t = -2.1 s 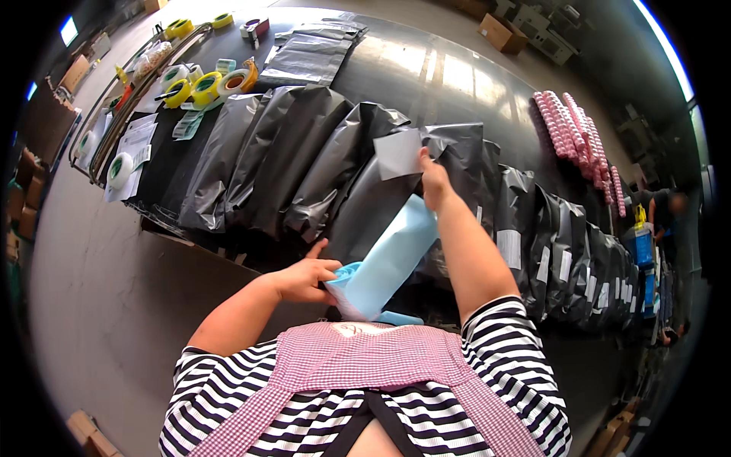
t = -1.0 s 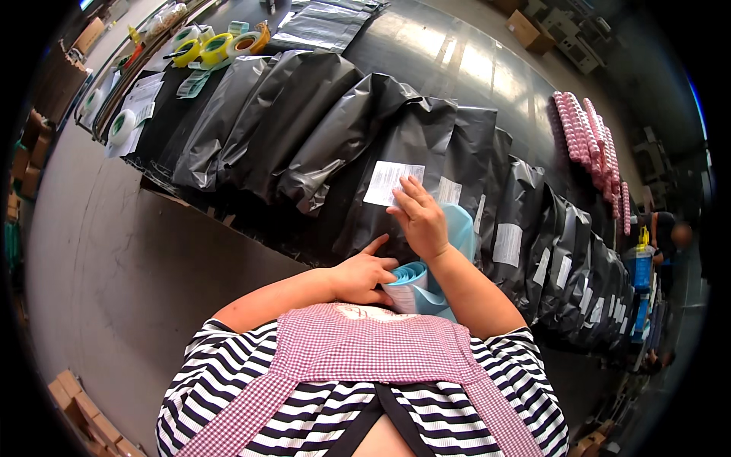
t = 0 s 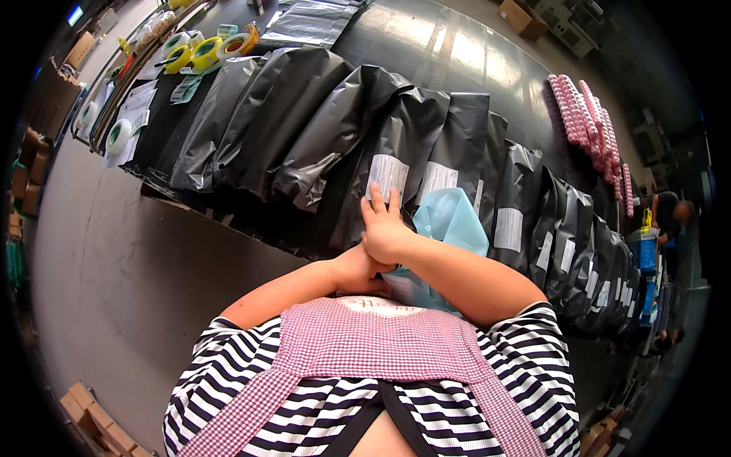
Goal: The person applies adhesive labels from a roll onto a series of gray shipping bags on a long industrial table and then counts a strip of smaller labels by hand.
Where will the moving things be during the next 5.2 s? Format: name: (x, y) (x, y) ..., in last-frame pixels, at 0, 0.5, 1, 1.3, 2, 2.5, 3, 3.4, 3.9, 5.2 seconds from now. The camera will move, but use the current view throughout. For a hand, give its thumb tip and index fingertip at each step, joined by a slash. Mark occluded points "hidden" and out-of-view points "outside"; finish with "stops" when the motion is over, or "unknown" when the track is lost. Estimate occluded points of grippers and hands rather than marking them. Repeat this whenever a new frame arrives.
roll of white labels on blue backing: (400, 283) (357, 247) (51, 150) (28, 167) (117, 126) (173, 144) (199, 160) (228, 146) (213, 180) (241, 191)
long blue backing paper strip: (450, 224) (435, 229) (183, 223) (170, 227) (208, 215) (197, 220) (212, 225) (217, 229) (210, 233) (238, 232)
white shipping label: hidden hidden hidden hidden hidden hidden hidden (220, 145) (204, 178) (350, 144)
gray shipping bag: (338, 134) (338, 134) (338, 134) (346, 127) (361, 143) (366, 152) (371, 156) (345, 139) stops
left hand: (386, 293)/(393, 276) (332, 244)/(365, 210) (37, 179)/(44, 160) (23, 186)/(25, 190) (91, 149)/(106, 126) (150, 160)/(168, 144) (170, 170)/(199, 159) (223, 176)/(230, 159) (211, 214)/(217, 193) unknown
right hand: (370, 234)/(367, 200) (492, 204)/(487, 179) (328, 168)/(348, 145) (299, 170)/(349, 143) (331, 162)/(346, 124) (346, 136)/(364, 112) (353, 122)/(385, 85) (243, 187)/(221, 160) (224, 215)/(210, 179) (355, 170)/(356, 151)

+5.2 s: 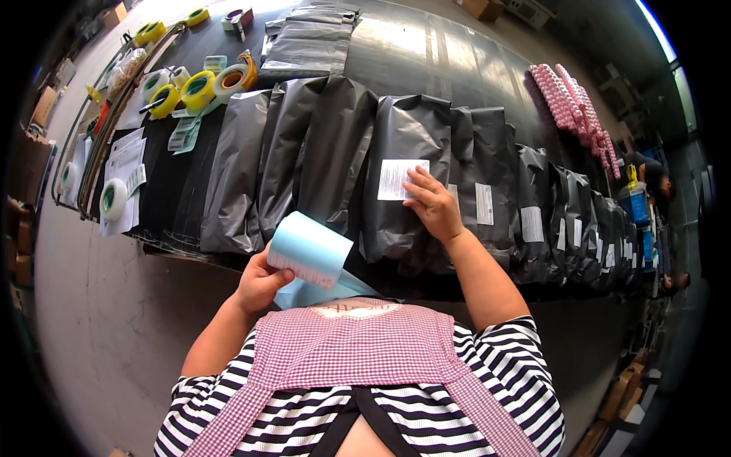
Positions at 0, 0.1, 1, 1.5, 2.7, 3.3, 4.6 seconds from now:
roll of white labels on blue backing: (312, 249) (313, 249) (287, 246) (263, 239) (342, 270) (325, 254) (292, 257)
long blue backing paper strip: (322, 292) (323, 291) (299, 293) (283, 303) (365, 290) (283, 285) (258, 291)
white shipping label: hidden hidden hidden (278, 230) (423, 129) (335, 166) (339, 179)
right hand: (408, 203)/(406, 185) (406, 207)/(405, 189) (370, 242)/(367, 220) (283, 270)/(261, 245) (448, 130)/(437, 134) (332, 193)/(336, 173) (306, 188)/(321, 158)

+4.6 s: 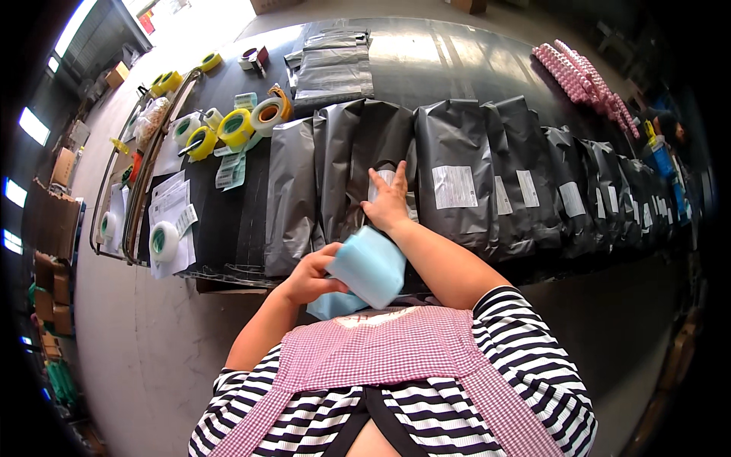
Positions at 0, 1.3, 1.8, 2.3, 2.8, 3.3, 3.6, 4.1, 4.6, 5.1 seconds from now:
roll of white labels on blue backing: (367, 266) (343, 274) (345, 274) (321, 277) (314, 273) (256, 259) (289, 223) (281, 226) (281, 246) (278, 248)
long blue backing paper strip: (337, 304) (375, 308) (389, 307) (368, 305) (350, 279) (308, 277) (318, 276) (278, 285) (278, 292) (287, 290)
white shipping label: (389, 192) hidden (411, 170) (432, 195) (423, 197) stops
gray shipping bag: (382, 168) (406, 182) (402, 175) (425, 186) (419, 189) stops
gray shipping bag: (336, 167) (336, 167) (336, 167) (336, 167) (336, 167) (349, 167) (351, 168) (347, 180) stops
left hand: (346, 293)/(349, 280) (315, 292)/(330, 280) (320, 293)/(333, 283) (297, 302)/(310, 287) (294, 295)/(305, 278) (246, 279)/(257, 251) (271, 236)/(283, 220) (266, 237)/(278, 231) (279, 273)/(286, 252) (286, 273)/(288, 257)
right hand: (363, 204)/(371, 174) (430, 202)/(431, 199) (432, 181)/(434, 171) (425, 165)/(445, 153) (423, 153)/(431, 127) (336, 235)/(329, 201) (345, 245)/(339, 200) (361, 263)/(346, 243) (288, 270)/(277, 232) (289, 273)/(284, 249)

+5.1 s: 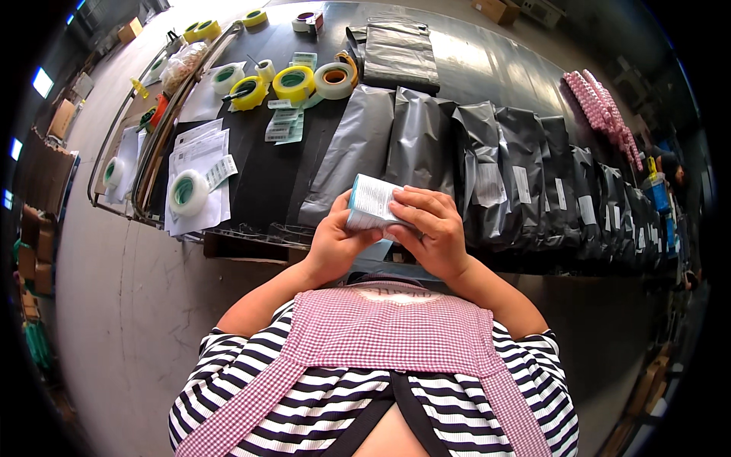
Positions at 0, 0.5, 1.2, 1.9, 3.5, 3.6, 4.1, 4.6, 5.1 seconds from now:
roll of white labels on blue backing: (379, 206) (394, 234) (434, 254) (437, 256) (336, 192) (337, 193) (350, 240) (348, 245) (348, 247)
long blue backing paper strip: (377, 251) (417, 220) hidden hidden (333, 248) (333, 247) hidden hidden hidden
white shipping label: (379, 206) (441, 176) (427, 166) (419, 170) stops
white shipping label: hidden hidden hidden hidden (331, 190) (332, 191) (408, 79) (366, 146) (357, 155)
left hand: (379, 234)/(382, 217) (385, 259)/(390, 240) (416, 270)/(424, 254) (419, 269)/(422, 257) (338, 219)/(342, 212) (337, 219)/(342, 212) (325, 264)/(334, 254) stops
right hand: (392, 232)/(395, 206) (463, 160)/(459, 167) (425, 191)/(428, 176) (410, 188)/(409, 168) (346, 208)/(345, 193) (346, 206)/(345, 193) (436, 73)/(426, 77) (367, 166)/(372, 153) (355, 168)/(360, 148)

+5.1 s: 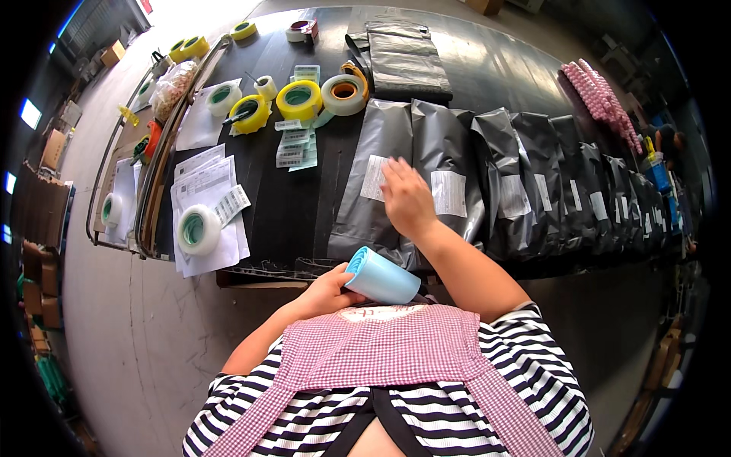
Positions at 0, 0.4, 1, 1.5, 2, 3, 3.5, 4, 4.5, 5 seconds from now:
roll of white labels on blue backing: (382, 276) (373, 273) (340, 289) (337, 305) (339, 301) (296, 213) stops
long blue backing paper strip: hidden hidden (383, 293) (359, 310) (371, 305) (506, 327) (577, 354) (532, 342) (507, 340) (479, 327)
left hand: (359, 299)/(369, 285) (357, 296)/(361, 283) (335, 290)/(321, 285) (334, 288)/(335, 293) (326, 287)/(333, 291) (297, 224)/(277, 214) (457, 367)/(473, 340) (504, 352)/(505, 339) (567, 204)/(563, 205) (449, 382)/(443, 353)
right hand: (379, 193)/(382, 170) (373, 231)/(369, 208) (363, 285)/(363, 258) (333, 283)/(339, 282) (377, 300)/(381, 294) (527, 316)/(518, 318) (657, 341)/(657, 334) (526, 369)/(565, 322) (448, 395)/(435, 385) (508, 294)/(500, 282)

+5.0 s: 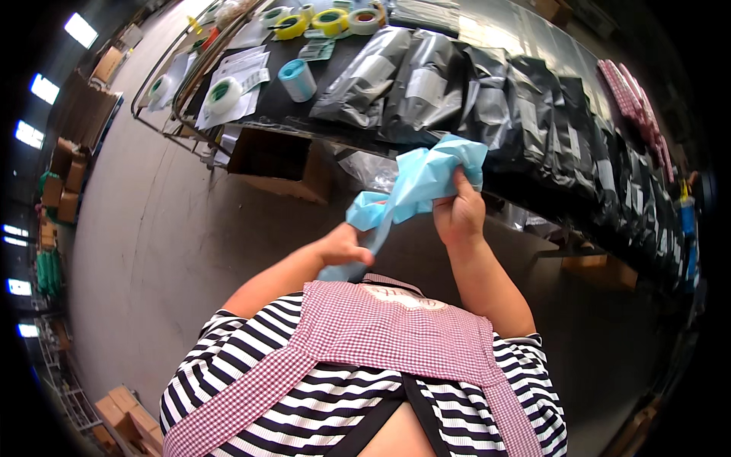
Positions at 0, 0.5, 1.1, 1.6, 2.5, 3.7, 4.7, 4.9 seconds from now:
long blue backing paper strip: (419, 181) (279, 196) (241, 173) (252, 151) hidden hidden hidden hidden
strip of small barcode labels: (254, 79) (254, 79) (254, 79) (254, 79) (254, 82) (203, 94) (212, 85) (217, 77)
clear tape roll with green core: (223, 95) (223, 95) (223, 95) (223, 95) (214, 86) (161, 55) stops
left hand: (379, 254)/(387, 226) (255, 189)/(257, 188) (270, 145)/(271, 140) (267, 163)/(269, 165) (221, 115)/(215, 101) (187, 83)/(195, 71) (195, 80)/(201, 71) (197, 85)/(202, 74)
right hand: (462, 167)/(456, 154) (357, 218)/(362, 222) (334, 210)/(340, 216) (276, 148)/(274, 138) (241, 112)/(233, 105) (210, 96)/(217, 84) (219, 78)/(220, 80) (218, 55)/(218, 60)

